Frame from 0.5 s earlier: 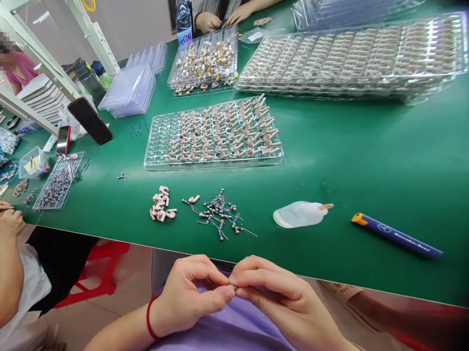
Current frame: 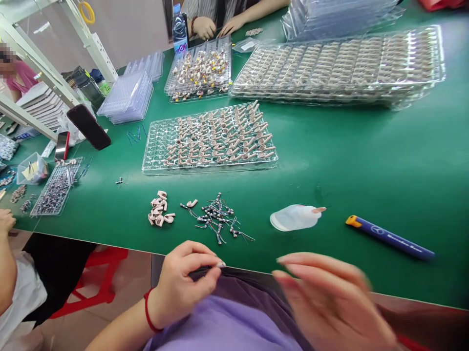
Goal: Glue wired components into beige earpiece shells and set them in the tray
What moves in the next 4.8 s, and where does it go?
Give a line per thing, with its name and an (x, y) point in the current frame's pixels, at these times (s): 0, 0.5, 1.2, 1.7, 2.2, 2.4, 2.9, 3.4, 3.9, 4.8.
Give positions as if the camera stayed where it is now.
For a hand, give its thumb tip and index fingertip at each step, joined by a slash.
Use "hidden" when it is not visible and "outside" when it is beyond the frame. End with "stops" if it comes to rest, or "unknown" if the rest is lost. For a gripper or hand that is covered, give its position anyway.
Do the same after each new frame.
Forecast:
translucent glue bottle: (296, 217) (282, 240) (263, 273) (267, 275) (294, 235) stops
beige earpiece shell with component: (221, 264) (210, 241) (210, 240) (211, 240) (215, 271) (220, 283) (219, 275) (221, 275) (222, 274) (224, 278)
left hand: (217, 268)/(223, 265) (204, 245)/(210, 243) (206, 245)/(212, 243) (206, 246)/(211, 244) (214, 276)/(217, 273) (223, 281)/(222, 289) (223, 273)/(224, 283) (223, 271)/(225, 281) (225, 270)/(226, 280) (227, 282)/(226, 277)
right hand: (276, 266)/(292, 262) (270, 248)/(273, 225) (256, 275)/(249, 255) (259, 277)/(253, 257) (281, 245)/(300, 220) (268, 272)/(272, 265) (231, 277)/(222, 275) (233, 275)/(223, 276) (234, 274)/(224, 274) (240, 277)/(224, 273)

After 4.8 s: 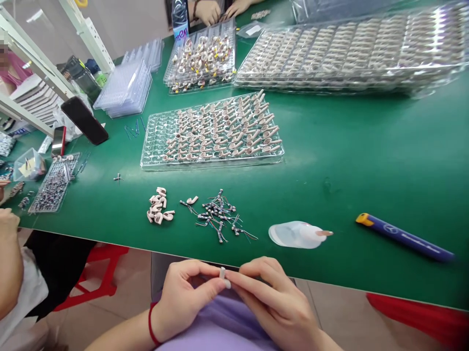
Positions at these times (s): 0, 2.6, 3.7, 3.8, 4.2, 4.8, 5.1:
beige earpiece shell: (192, 200) (192, 200) (192, 200) (192, 200) (192, 200) (190, 201) (197, 218)
small wired component: hidden hidden (211, 255) (211, 256) (210, 258) (229, 248) (232, 246)

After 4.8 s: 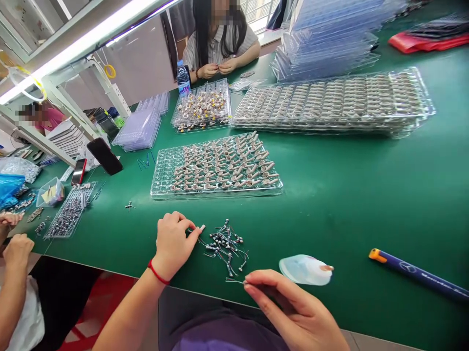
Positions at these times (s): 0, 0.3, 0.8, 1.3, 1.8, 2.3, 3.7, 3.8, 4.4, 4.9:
beige earpiece shell: (201, 229) (210, 248) (217, 288) (219, 291) (225, 297) (231, 298) (237, 323) (239, 325) (243, 327) (243, 329)
small wired component: (243, 283) (246, 280) (244, 290) (240, 291) (236, 297) (239, 297) hidden hidden (247, 322) (246, 324)
left hand: (198, 227)/(195, 230) (205, 252)/(208, 254) (215, 288)/(218, 281) (220, 291)/(218, 283) (221, 287)/(221, 282) (231, 299)/(229, 299) (239, 313)/(233, 322) (240, 315)/(233, 322) (248, 328)/(239, 330) (249, 331)/(239, 329)
right hand: (248, 290)/(247, 285) (256, 291)/(253, 288) (260, 302)/(251, 300) (257, 302)/(246, 301) (250, 304)/(242, 303) (250, 301)/(246, 302) (251, 315)/(245, 320) (251, 316)/(243, 313) (247, 321)/(245, 329) (245, 322)/(242, 331)

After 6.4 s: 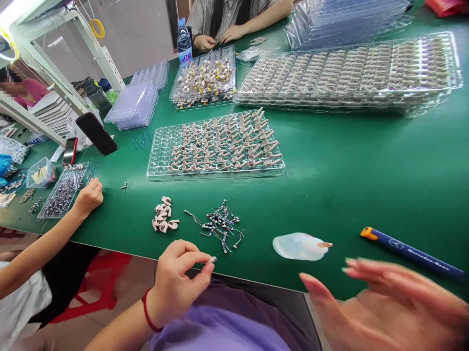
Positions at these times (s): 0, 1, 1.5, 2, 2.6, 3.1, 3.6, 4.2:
translucent glue bottle: (300, 247) (260, 286) (259, 285) (279, 270) (292, 242) stops
beige earpiece shell: (212, 260) (207, 250) (208, 250) (207, 250) (215, 288) (217, 284) stops
left hand: (209, 264)/(213, 262) (204, 254)/(208, 254) (204, 253)/(209, 253) (203, 253)/(207, 253) (218, 284)/(218, 291) (221, 282)/(221, 292) stops
right hand: (298, 273)/(341, 250) (256, 289)/(248, 269) (255, 287)/(247, 268) (268, 280)/(265, 256) (252, 291)/(244, 287) (229, 287)/(217, 286) (230, 285)/(219, 286) (230, 281)/(220, 286)

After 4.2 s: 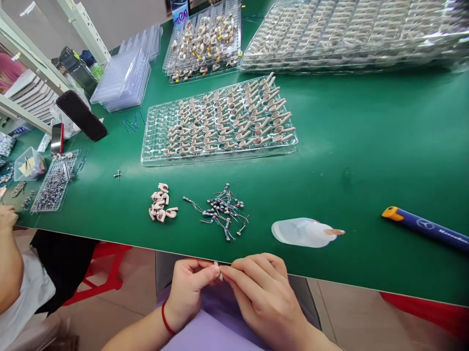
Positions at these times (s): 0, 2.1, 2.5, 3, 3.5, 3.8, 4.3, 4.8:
small wired component: hidden (245, 235) (259, 246) (242, 268) (237, 266) (237, 269) (244, 256) (244, 256)
left hand: (221, 268)/(222, 276) (167, 124)/(167, 125) (213, 189)/(217, 188) (242, 271)/(239, 263) (239, 269)/(232, 261) (237, 273)/(233, 266) (177, 221)/(177, 217) (165, 215)/(173, 216)
right hand: (231, 270)/(220, 275) (262, 249)/(250, 241) (268, 255)/(267, 253) (243, 266)/(242, 269) (247, 271)/(243, 274) (249, 275)/(245, 280) (249, 262)/(247, 263) (251, 263)/(248, 263)

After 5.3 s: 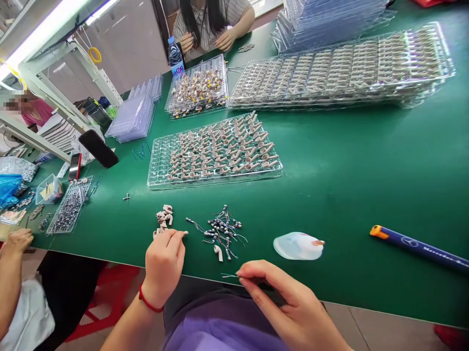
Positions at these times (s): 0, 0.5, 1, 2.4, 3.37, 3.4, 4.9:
beige earpiece shell: (183, 233) (232, 284) (230, 289) (223, 286) (225, 286) (226, 287) (236, 299)
small wired component: (236, 276) (239, 282) (240, 289) (244, 278) (241, 284) (240, 285) (242, 299)
left hand: (178, 239)/(188, 235) (225, 288)/(227, 287) (231, 292)/(228, 282) (229, 293)/(221, 286) (230, 293)/(223, 289) (230, 294)/(223, 290) (242, 306)/(231, 301)
right hand: (246, 280)/(242, 281) (240, 283)/(236, 286) (247, 289)/(240, 292) (265, 289)/(250, 290) (263, 293)/(246, 295) (262, 293)/(245, 294) (242, 299)/(234, 305)

